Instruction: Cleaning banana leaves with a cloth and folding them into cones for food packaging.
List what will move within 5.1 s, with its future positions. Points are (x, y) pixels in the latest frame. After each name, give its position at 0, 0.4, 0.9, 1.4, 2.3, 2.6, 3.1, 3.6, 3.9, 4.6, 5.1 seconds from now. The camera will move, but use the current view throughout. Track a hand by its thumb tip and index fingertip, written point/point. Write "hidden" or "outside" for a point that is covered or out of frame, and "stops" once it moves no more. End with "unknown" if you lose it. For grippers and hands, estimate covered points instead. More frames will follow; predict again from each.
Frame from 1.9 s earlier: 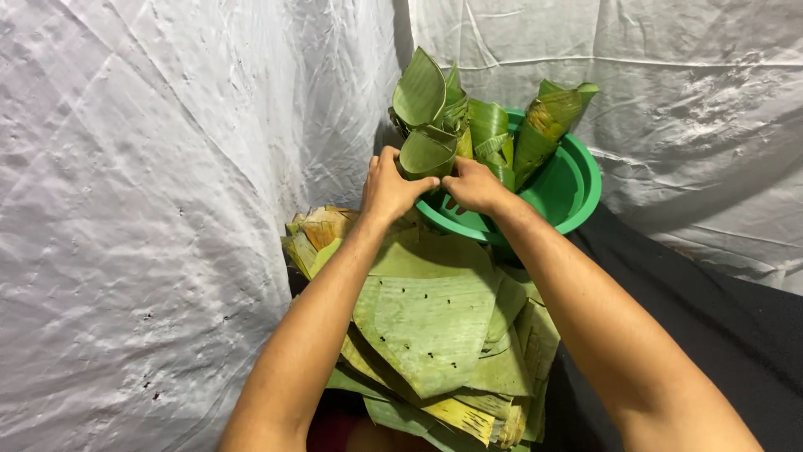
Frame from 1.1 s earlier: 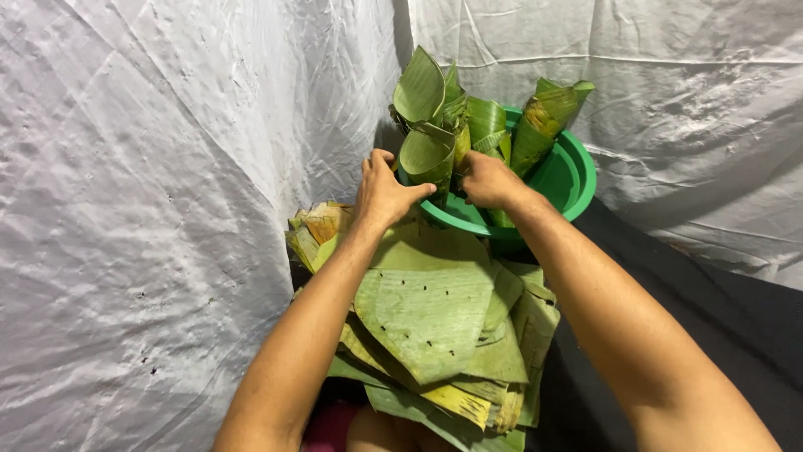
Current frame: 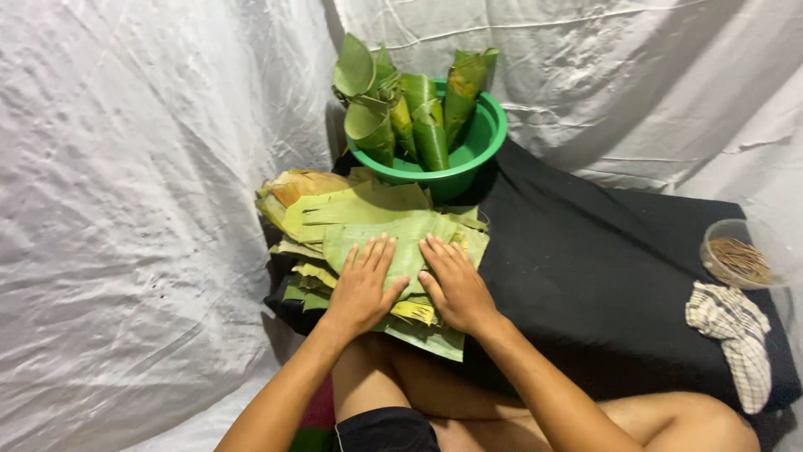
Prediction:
pale green banana leaf with dark spots: (389, 249) (389, 249) (379, 243) (351, 240) (361, 238) (365, 248) (375, 256) stops
yellow-green rectangular banana leaf with slits: hidden hidden hidden (418, 279) (418, 279) (438, 290) (464, 272) (484, 272) (486, 270) (510, 271) (555, 283)
left hand: (408, 279)/(394, 240) (417, 296)/(393, 238) (436, 318)/(410, 238) (378, 260)/(373, 240) (388, 268)/(379, 241) (411, 288)/(445, 233) (413, 286)/(449, 258) (466, 314)/(458, 257) (468, 301)/(482, 269) (462, 304)/(465, 272) (495, 255)/(467, 211)
right hand: (422, 276)/(420, 242) (456, 251)/(464, 229) (434, 232)/(436, 212) (437, 222)/(437, 213) (444, 257)/(444, 258) (445, 259)/(446, 258) (487, 252)/(487, 256) (513, 251)/(506, 261) (494, 251)/(491, 259) (557, 252)/(553, 254) (626, 267)/(621, 264)

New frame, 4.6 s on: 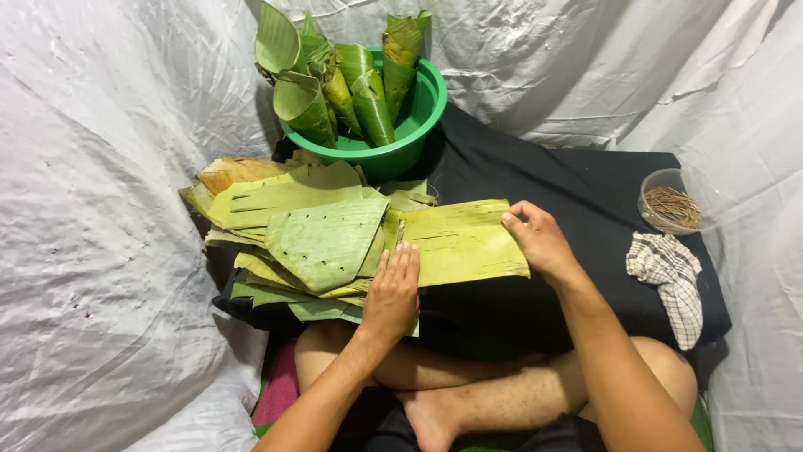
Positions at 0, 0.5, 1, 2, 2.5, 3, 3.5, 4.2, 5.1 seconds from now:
yellow-green rectangular banana leaf with slits: (458, 242) (499, 250) (537, 236) (543, 245) (519, 241) stops
yellow-green banana leaf with grayish end: hidden hidden (418, 259) (418, 259) (418, 259) (407, 251) (424, 246) (463, 200) (306, 217)
left hand: (417, 278)/(416, 247) (444, 226)/(413, 183) (466, 217)/(459, 204) (495, 232)/(490, 202) (250, 215)/(246, 202) (246, 245)/(232, 245) (213, 242)/(194, 232) (218, 223)/(200, 200) (274, 215)/(277, 189)
right hand: (506, 218)/(503, 220) (571, 226)/(567, 223) (627, 229)/(623, 226) (586, 248)/(599, 229) (458, 256)/(455, 257) (434, 250)/(439, 255) (442, 241)/(457, 239) (532, 200)/(523, 195) (365, 198)/(369, 204)

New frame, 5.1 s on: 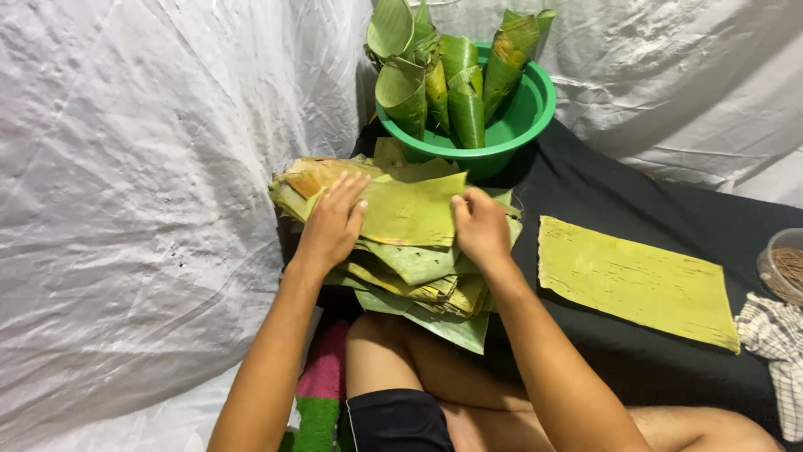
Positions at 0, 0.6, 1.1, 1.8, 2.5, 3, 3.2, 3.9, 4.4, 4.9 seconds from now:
yellow-green rectangular banana leaf with slits: (636, 281) (636, 281) (644, 285) (653, 291) stops
white checkered cloth: (775, 352) (775, 352) (775, 352) outside (538, 232) (584, 242) (635, 251) (696, 264) (536, 238) (550, 253)
left hand: (364, 203)/(369, 178) (384, 215)/(381, 194) (560, 269)/(580, 248) (556, 289)/(548, 255) (536, 290)/(542, 257) (550, 290)/(547, 256) (549, 290)/(548, 256) (551, 292)/(541, 252) (532, 289)/(533, 262) (541, 286)/(537, 261)
right hand: (455, 200)/(456, 207) (481, 220)/(489, 209) (728, 304)/(724, 296) outside (548, 253)/(534, 234) (581, 265)/(582, 247) (638, 275)/(637, 256) (708, 280)/(700, 267) (549, 259)/(541, 234) (562, 277)/(554, 255)

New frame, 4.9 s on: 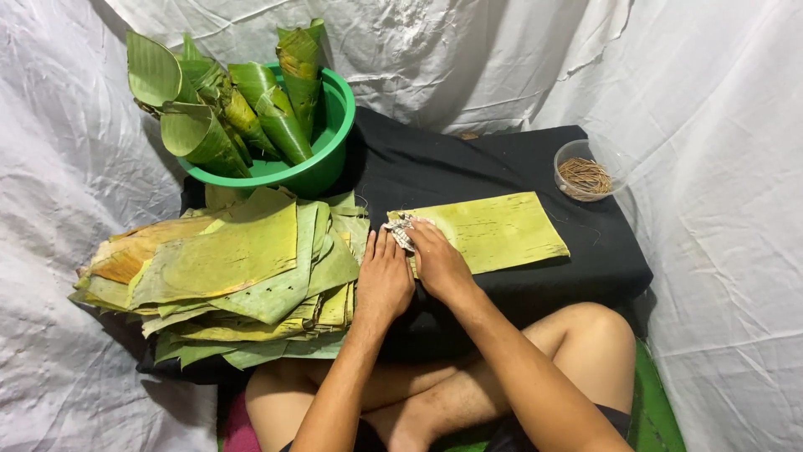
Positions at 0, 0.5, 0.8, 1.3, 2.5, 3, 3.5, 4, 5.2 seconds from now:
white checkered cloth: (404, 230) (435, 226) (467, 220) (514, 213) (392, 239) (428, 240) (489, 229) (526, 224) (411, 249)
right hand: (420, 247)/(407, 231) (451, 245)/(436, 227) (481, 239)/(466, 221) (527, 233)/(515, 214) (415, 259)/(395, 237) (447, 259)/(430, 239) (507, 252)/(489, 229) (543, 247)/(528, 221) (427, 273)/(413, 250)

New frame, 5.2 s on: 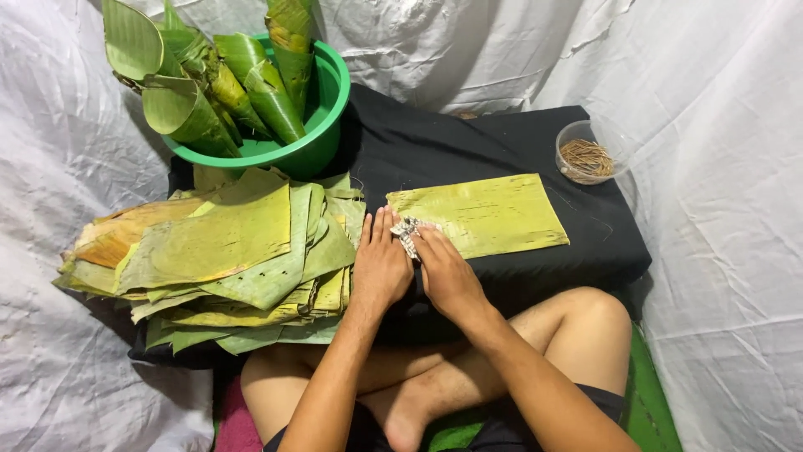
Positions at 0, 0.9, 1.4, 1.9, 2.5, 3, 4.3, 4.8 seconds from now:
white checkered cloth: (409, 234) (507, 222) (532, 219) (558, 204) (570, 210) (608, 213) (581, 208) (578, 205)
left hand: (403, 253)/(393, 218) (408, 250)/(396, 218) (409, 251)/(396, 219) (408, 251)/(396, 218) (399, 231)/(392, 198) (394, 214)/(392, 206) (415, 264)/(401, 263) (402, 256)/(402, 232)
right hand: (426, 258)/(412, 235) (520, 246)/(510, 221) (545, 243)/(536, 218) (579, 226)/(564, 200) (579, 203)/(577, 188) (541, 191)/(536, 183) (563, 235)/(559, 226) (594, 226)/(584, 205)

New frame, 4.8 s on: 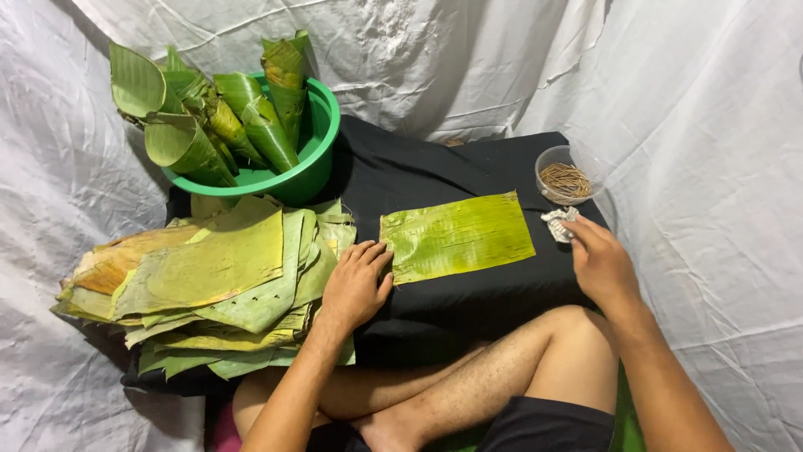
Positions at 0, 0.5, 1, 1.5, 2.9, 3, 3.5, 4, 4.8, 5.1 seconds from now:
white checkered cloth: (560, 223) (399, 203) (391, 219) (462, 206) (385, 236) (388, 234) (430, 226) (491, 212) (464, 204) (386, 242)
left hand: (390, 275)/(390, 253) (390, 276)/(389, 254) (389, 276)/(389, 252) (388, 277)/(389, 253) (390, 278)/(381, 264) (390, 276)/(381, 265) (389, 276)/(383, 261) (389, 275)/(383, 261) (385, 275)/(379, 266) (388, 275)/(378, 265)
right hand: (575, 243)/(563, 223) (414, 229)/(393, 208) (399, 241)/(385, 224) (470, 225)/(455, 210) (397, 263)/(382, 243) (401, 262)/(386, 242) (441, 250)/(426, 233) (498, 237)/(486, 219) (476, 226)/(458, 208) (399, 267)/(383, 248)

